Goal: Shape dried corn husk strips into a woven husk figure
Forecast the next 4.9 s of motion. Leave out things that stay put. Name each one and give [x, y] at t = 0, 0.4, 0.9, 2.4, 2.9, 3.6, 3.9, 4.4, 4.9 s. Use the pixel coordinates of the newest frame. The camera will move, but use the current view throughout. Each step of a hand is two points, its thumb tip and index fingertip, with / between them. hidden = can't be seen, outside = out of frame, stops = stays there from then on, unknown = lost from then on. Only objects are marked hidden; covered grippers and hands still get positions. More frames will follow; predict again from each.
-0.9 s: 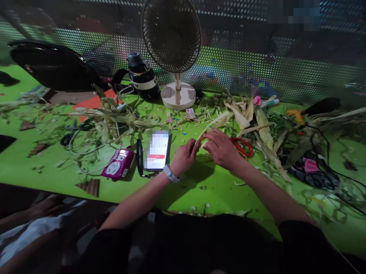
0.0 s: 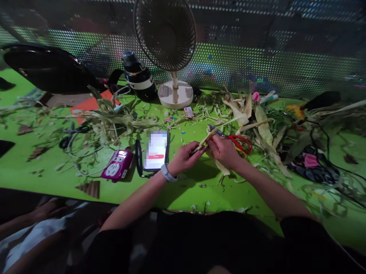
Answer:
dried corn husk strip figure: [206, 141] [204, 144] [203, 143] [194, 140] [196, 139] [198, 138] stops
left hand: [205, 152]/[205, 152] [202, 149]/[201, 150] [204, 150]/[201, 152] [196, 137]/[197, 144] [195, 138]/[199, 141] [198, 143]/[203, 142] [195, 141]/[202, 143] [193, 139]/[204, 139] [194, 140]/[203, 137]
right hand: [207, 141]/[207, 144] [203, 144]/[206, 149] [202, 146]/[204, 151] [209, 159]/[202, 155] [207, 157]/[199, 152] [207, 148]/[203, 142] [208, 150]/[200, 143] [207, 148]/[202, 143] [208, 145]/[204, 138]

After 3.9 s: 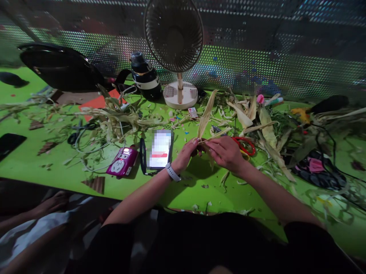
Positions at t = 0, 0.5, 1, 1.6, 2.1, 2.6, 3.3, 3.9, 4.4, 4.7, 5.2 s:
left hand: [199, 141]/[206, 143] [197, 139]/[207, 139] [198, 140]/[206, 138] [201, 145]/[206, 132] [197, 139]/[205, 135] [198, 141]/[206, 134] [194, 139]/[199, 132] [193, 141]/[200, 132] [193, 141]/[201, 133] [193, 140]/[199, 133] [196, 141]/[202, 136]
right hand: [211, 150]/[204, 143] [211, 149]/[206, 143] [212, 146]/[208, 139] [222, 137]/[225, 131] [210, 154]/[204, 148] [212, 150]/[209, 143] [206, 155]/[199, 152] [205, 162]/[198, 160] [205, 165]/[198, 163] [207, 156]/[203, 150] [208, 150]/[206, 148]

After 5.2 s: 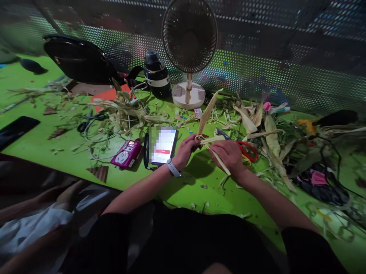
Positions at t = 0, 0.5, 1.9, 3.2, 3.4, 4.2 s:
right hand: [211, 151]/[209, 149] [212, 150]/[210, 147] [213, 148]/[213, 148] [212, 148]/[214, 139] [211, 147]/[212, 141] [211, 147]/[209, 145]

